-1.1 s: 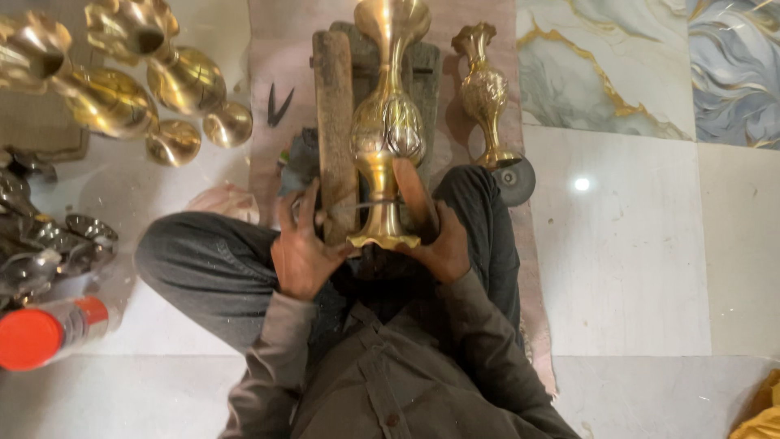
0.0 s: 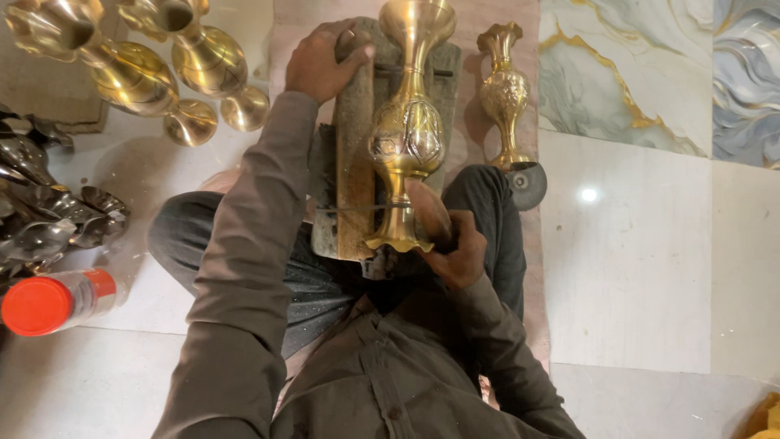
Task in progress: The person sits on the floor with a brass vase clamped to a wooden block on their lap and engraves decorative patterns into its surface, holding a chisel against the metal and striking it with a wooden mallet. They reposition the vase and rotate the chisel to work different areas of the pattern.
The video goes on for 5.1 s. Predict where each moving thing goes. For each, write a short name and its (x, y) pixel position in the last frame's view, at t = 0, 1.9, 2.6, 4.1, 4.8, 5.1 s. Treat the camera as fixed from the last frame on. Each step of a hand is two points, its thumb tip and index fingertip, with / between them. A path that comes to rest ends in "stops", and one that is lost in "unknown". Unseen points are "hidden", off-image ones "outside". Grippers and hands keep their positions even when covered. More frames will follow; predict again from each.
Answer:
small embossed brass vase: (503, 95) (503, 95) (502, 92) (509, 67) (513, 72) (515, 72)
left hand: (399, 32)/outside outside outside/(289, 55) (309, 15)/(318, 56) (312, 13)/(306, 73) (309, 51)/(308, 59)
right hand: (410, 241)/(443, 215) (423, 207)/(422, 192) (476, 121)/(516, 113) (471, 106)/(482, 81) (464, 87)/(478, 56) (447, 161)/(446, 146)

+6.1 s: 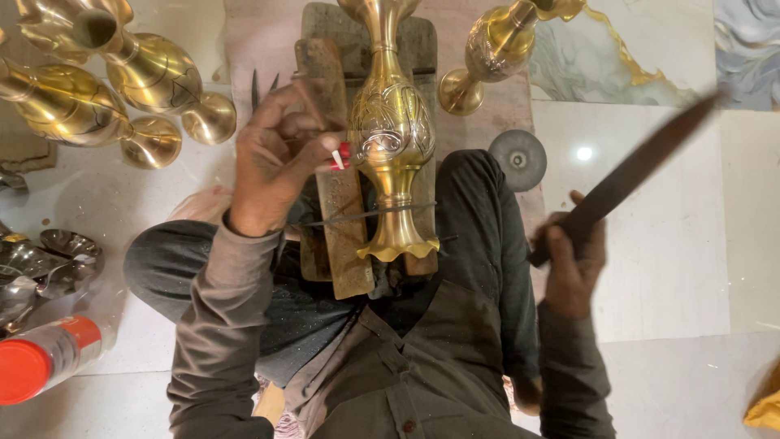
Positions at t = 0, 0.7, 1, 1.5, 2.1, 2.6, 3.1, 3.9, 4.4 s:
flat wooden mallet: (628, 174) (466, 175) (467, 170) (483, 141) (503, 108) (529, 113) (553, 117) (511, 147) (507, 159)
small engraving chisel: (314, 110) (400, 93) (406, 97) (412, 94) (414, 109) (426, 100) (431, 99) (441, 113) (443, 124)
left hand: (332, 137)/(319, 88) (403, 120)/(399, 78) (404, 119)/(413, 76) (401, 117)/(406, 58) (400, 128)/(417, 84) (406, 123)/(432, 81) (411, 116)/(441, 77) (416, 126)/(451, 95) (416, 133)/(454, 106)
right hand: (554, 229)/(571, 197) (472, 219)/(492, 175) (485, 217)/(496, 169) (511, 192)/(512, 146) (538, 166)/(550, 113) (552, 173)/(566, 123) (550, 179)/(567, 126) (524, 203)/(543, 155) (510, 213)/(536, 173)

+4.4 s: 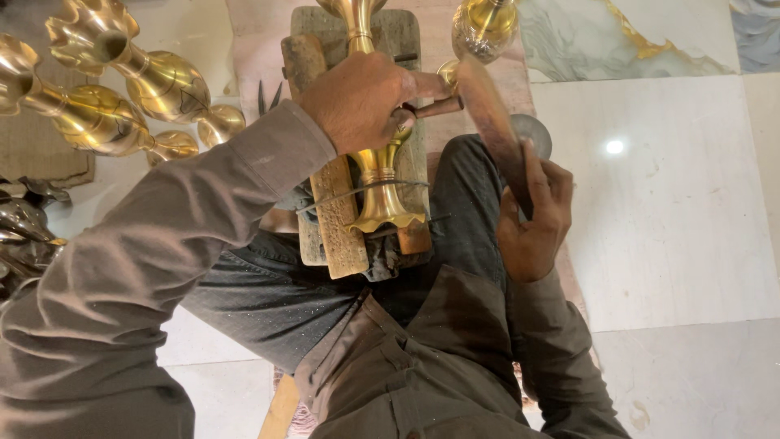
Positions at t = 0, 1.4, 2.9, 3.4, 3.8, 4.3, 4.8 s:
flat wooden mallet: (500, 137) (488, 163) (486, 178) (467, 163) (498, 129) (530, 138) (545, 165)
small engraving chisel: (434, 109) (432, 125) (426, 108) (423, 88) (427, 91) (441, 99) (444, 126)
left hand: (408, 120)/(443, 90) (398, 124)/(448, 103) (406, 118)/(446, 96) (406, 112)/(426, 59) (413, 112)/(437, 65) (414, 111)/(454, 77) (419, 125)/(458, 108)
right hand: (509, 193)/(529, 147) (488, 209)/(514, 171) (480, 228)/(503, 181) (485, 207)/(492, 158) (507, 186)/(520, 133) (520, 195)/(545, 140) (502, 211)/(533, 177)

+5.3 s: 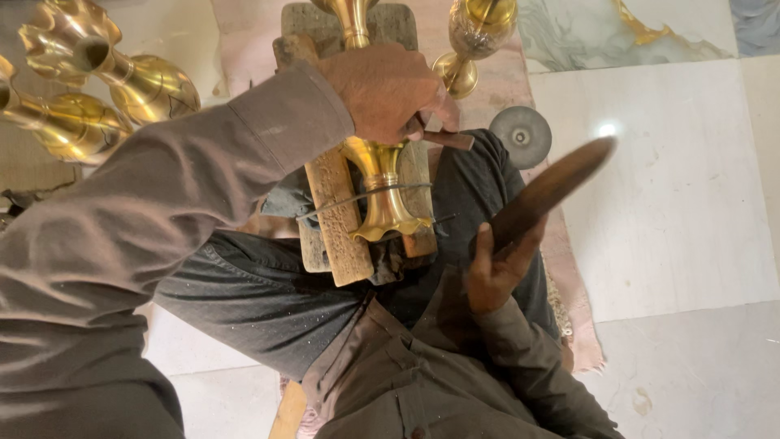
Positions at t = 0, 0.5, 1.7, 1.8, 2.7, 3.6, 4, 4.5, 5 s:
flat wooden mallet: (544, 195) (453, 189) (514, 91) (562, 70) (482, 43) (474, 53) (508, 55) (510, 53) (470, 150)
small engraving chisel: (444, 139) (442, 118) (425, 81) (418, 78) (372, 84) (352, 100) (357, 101) (396, 74) (429, 86)
left hand: (416, 131)/(449, 126) (414, 119)/(452, 95) (411, 98)/(428, 63) (403, 97)/(419, 59) (376, 111)/(357, 72) (370, 114)/(347, 96) (372, 102)/(355, 79) (389, 102)/(388, 61) (410, 108)/(435, 63)
right hand: (489, 228)/(531, 196) (468, 231)/(479, 183) (551, 141)/(548, 81) (559, 126)/(569, 65) (571, 68)/(519, 30) (544, 68)/(495, 40) (571, 58)/(507, 35) (578, 92)/(552, 48) (481, 195)/(485, 146)

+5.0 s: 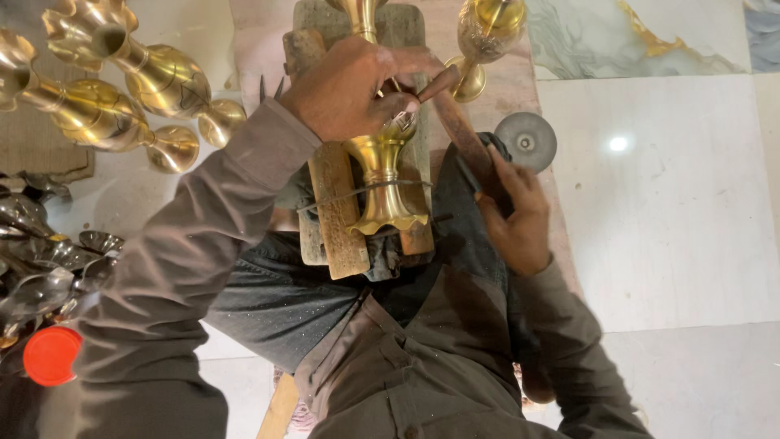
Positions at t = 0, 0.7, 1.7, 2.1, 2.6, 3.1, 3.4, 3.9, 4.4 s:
flat wooden mallet: (473, 152) (561, 120) (458, 173) (506, 159) (527, 180) (527, 196) (486, 189) (526, 191) (567, 129)
small engraving chisel: (434, 87) (442, 97) (438, 106) (442, 112) (448, 125) (446, 139) (444, 145) (442, 133) (432, 107)
left hand: (415, 108)/(441, 65) (417, 109)/(453, 75) (403, 114)/(447, 82) (410, 115)/(456, 92) (422, 127)/(457, 109) (422, 129)/(454, 124) (419, 136)/(452, 135) (417, 133)/(457, 122) (416, 119)/(439, 87)
right hand: (482, 197)/(488, 149) (516, 188)/(545, 147) (466, 220)/(479, 176) (487, 210)/(518, 168) (485, 217)/(518, 185) (476, 226)/(518, 197) (472, 223)/(503, 195) (495, 212)/(530, 185) (531, 184)/(560, 140)

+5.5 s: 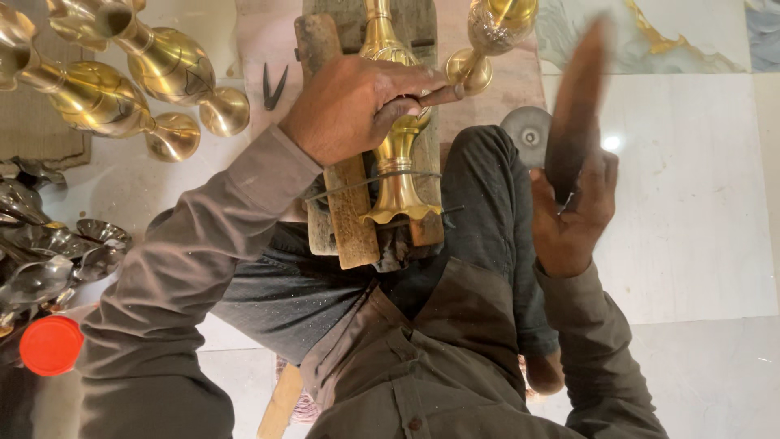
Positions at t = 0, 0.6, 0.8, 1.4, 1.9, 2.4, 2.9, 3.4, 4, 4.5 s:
flat wooden mallet: (575, 116) (540, 132) (531, 127) (504, 133) (522, 151) (554, 172) (553, 196) (504, 158) (486, 129) (527, 87)
small engraving chisel: (438, 96) (433, 104) (433, 103) (427, 112) (427, 124) (425, 131) (425, 142) (377, 80) (421, 80) (426, 80)
left hand: (417, 103)/(443, 74) (417, 111)/(447, 81) (413, 112)/(443, 81) (412, 120)/(436, 94) (402, 126)/(434, 107) (389, 129)/(435, 114) (378, 132)/(433, 126) (388, 85)/(392, 73) (407, 99)/(422, 56) (409, 102)/(432, 55)
right hand: (541, 170)/(573, 126) (537, 174)/(564, 133) (533, 177)/(564, 133) (525, 181)/(543, 141) (524, 184)/(552, 152) (524, 184)/(556, 158) (524, 197)/(546, 176) (508, 200)/(527, 156) (515, 175)/(518, 131) (551, 139)/(560, 88)

